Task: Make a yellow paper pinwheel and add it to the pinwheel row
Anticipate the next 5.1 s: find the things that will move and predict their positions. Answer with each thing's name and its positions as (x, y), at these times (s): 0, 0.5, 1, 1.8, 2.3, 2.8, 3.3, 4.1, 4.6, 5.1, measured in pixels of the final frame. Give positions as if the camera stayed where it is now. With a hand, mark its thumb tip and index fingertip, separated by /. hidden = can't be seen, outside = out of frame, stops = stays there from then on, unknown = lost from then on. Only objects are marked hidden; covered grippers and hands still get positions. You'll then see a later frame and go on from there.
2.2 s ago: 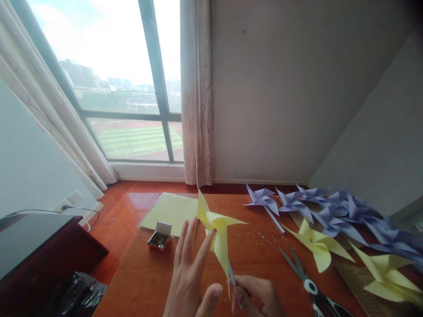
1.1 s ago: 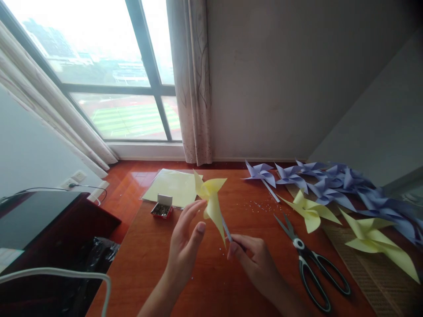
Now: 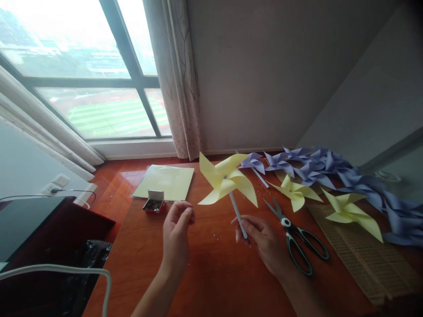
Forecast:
yellow paper pinwheel: (225, 179) (298, 187) (304, 198) (278, 214) stops
pale purple paper stick: (239, 216) (310, 238) (318, 247) (294, 244) (292, 243) (295, 252) stops
black and white scissors: (291, 229) (292, 227) (274, 229) (198, 241) (193, 242) (181, 247) (181, 244) (173, 229) (179, 225) (178, 233)
left hand: (195, 208)/(194, 209) (318, 290)/(318, 269) (313, 305)/(306, 261) (218, 293)/(224, 263) (213, 296)/(219, 266) (192, 292)/(195, 289) (185, 265)/(180, 240) (203, 241)/(207, 231) (193, 246)/(187, 225) (178, 244)/(170, 226)
right hand: (241, 220)/(233, 226) (312, 244)/(301, 242) (319, 255)/(305, 250) (306, 260)/(299, 257) (301, 256)/(297, 255) (303, 257)/(300, 256) (240, 265)/(235, 272) (230, 256)/(225, 244) (223, 242)/(217, 236) (217, 252)/(213, 246)

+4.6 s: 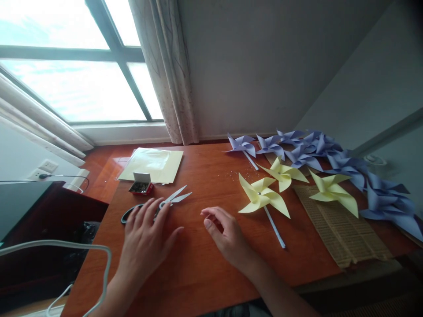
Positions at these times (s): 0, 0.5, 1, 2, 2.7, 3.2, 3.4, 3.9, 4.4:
left hand: (178, 225)/(172, 205) (163, 223)/(156, 207) (164, 217)/(154, 203) (226, 226)/(227, 235) (227, 225)/(230, 235) (227, 224)/(231, 232) (226, 224)/(232, 229) (226, 223)/(229, 233) (227, 222)/(230, 234)
right hand: (205, 220)/(200, 215) (200, 229)/(196, 224) (200, 231)/(197, 225) (211, 218)/(204, 223) stops

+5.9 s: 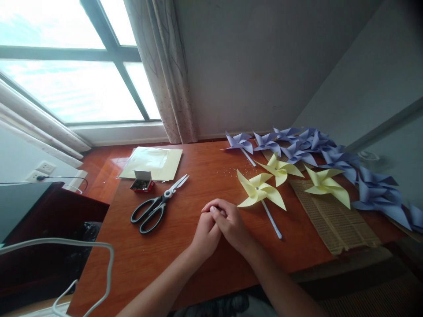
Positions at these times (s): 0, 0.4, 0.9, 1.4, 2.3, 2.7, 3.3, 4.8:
yellow paper pinwheel: (258, 189) (258, 189) (258, 189) (258, 189) (244, 189) (240, 179) (249, 186) (253, 198)
pale purple paper stick: (272, 219) (272, 219) (272, 219) (269, 211) (250, 219) (237, 208) (239, 208) (242, 214)
left hand: (227, 216)/(230, 226) (226, 216)/(229, 226) (225, 215)/(226, 227) (237, 229)/(235, 239) (248, 226)/(250, 228) (246, 218)/(245, 222) (238, 219)/(238, 225) (238, 220)/(238, 227)
right hand: (212, 210)/(204, 213) (212, 210)/(205, 213) (211, 209)/(205, 216) (262, 224)/(261, 226) (253, 227)/(251, 230) (248, 232)/(244, 230) (252, 213)/(248, 201) (253, 206)/(250, 210)

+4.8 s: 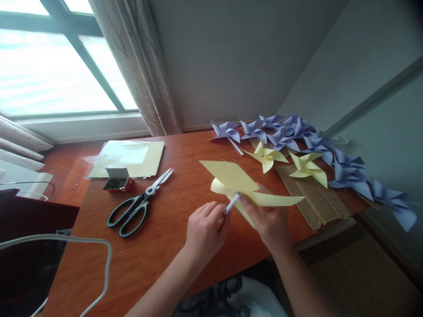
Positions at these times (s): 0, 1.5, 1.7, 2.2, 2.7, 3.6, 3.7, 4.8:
yellow paper pinwheel: (241, 188) (257, 184) (262, 187) (262, 191) (261, 195) (257, 209) (257, 209) (260, 201)
pale purple paper stick: (231, 205) (227, 197) (193, 184) (146, 184) (143, 192) stops
left hand: (227, 212)/(227, 218) (220, 209)/(224, 205) (187, 198)/(186, 190) (147, 194)/(141, 193) (197, 205)/(195, 204) (264, 211)/(261, 209) (263, 210)/(260, 210) (268, 203)/(265, 201)
right hand: (241, 196)/(238, 200) (257, 190)/(262, 183) (261, 192)/(265, 185) (263, 196)/(264, 192) (265, 202)/(264, 204) (265, 215)/(260, 211) (264, 214)/(259, 210) (274, 223)/(267, 206)

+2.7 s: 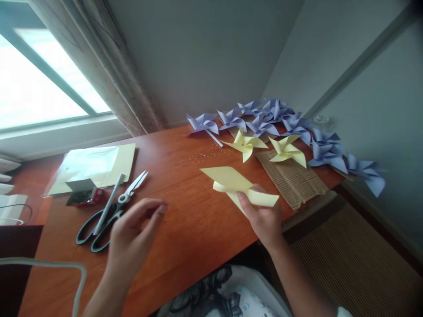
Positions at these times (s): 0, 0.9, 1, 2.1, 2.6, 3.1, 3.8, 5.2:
yellow paper pinwheel: (235, 188) (230, 203) (230, 203) (234, 194) (241, 198) (249, 203) (357, 200) (332, 201)
left hand: (166, 210)/(166, 208) (235, 205)/(236, 202) (233, 204)/(235, 203) (241, 195)/(241, 192) (249, 204)/(246, 205) (253, 208)/(250, 214) (307, 216)/(306, 197) (305, 224)/(309, 209)
right hand: (239, 194)/(239, 197) (241, 207)/(235, 204) (240, 207)/(235, 204) (249, 214)/(240, 198) (255, 206)/(255, 192) (252, 210)/(252, 204) (355, 197)/(358, 190) (328, 199)/(328, 196)

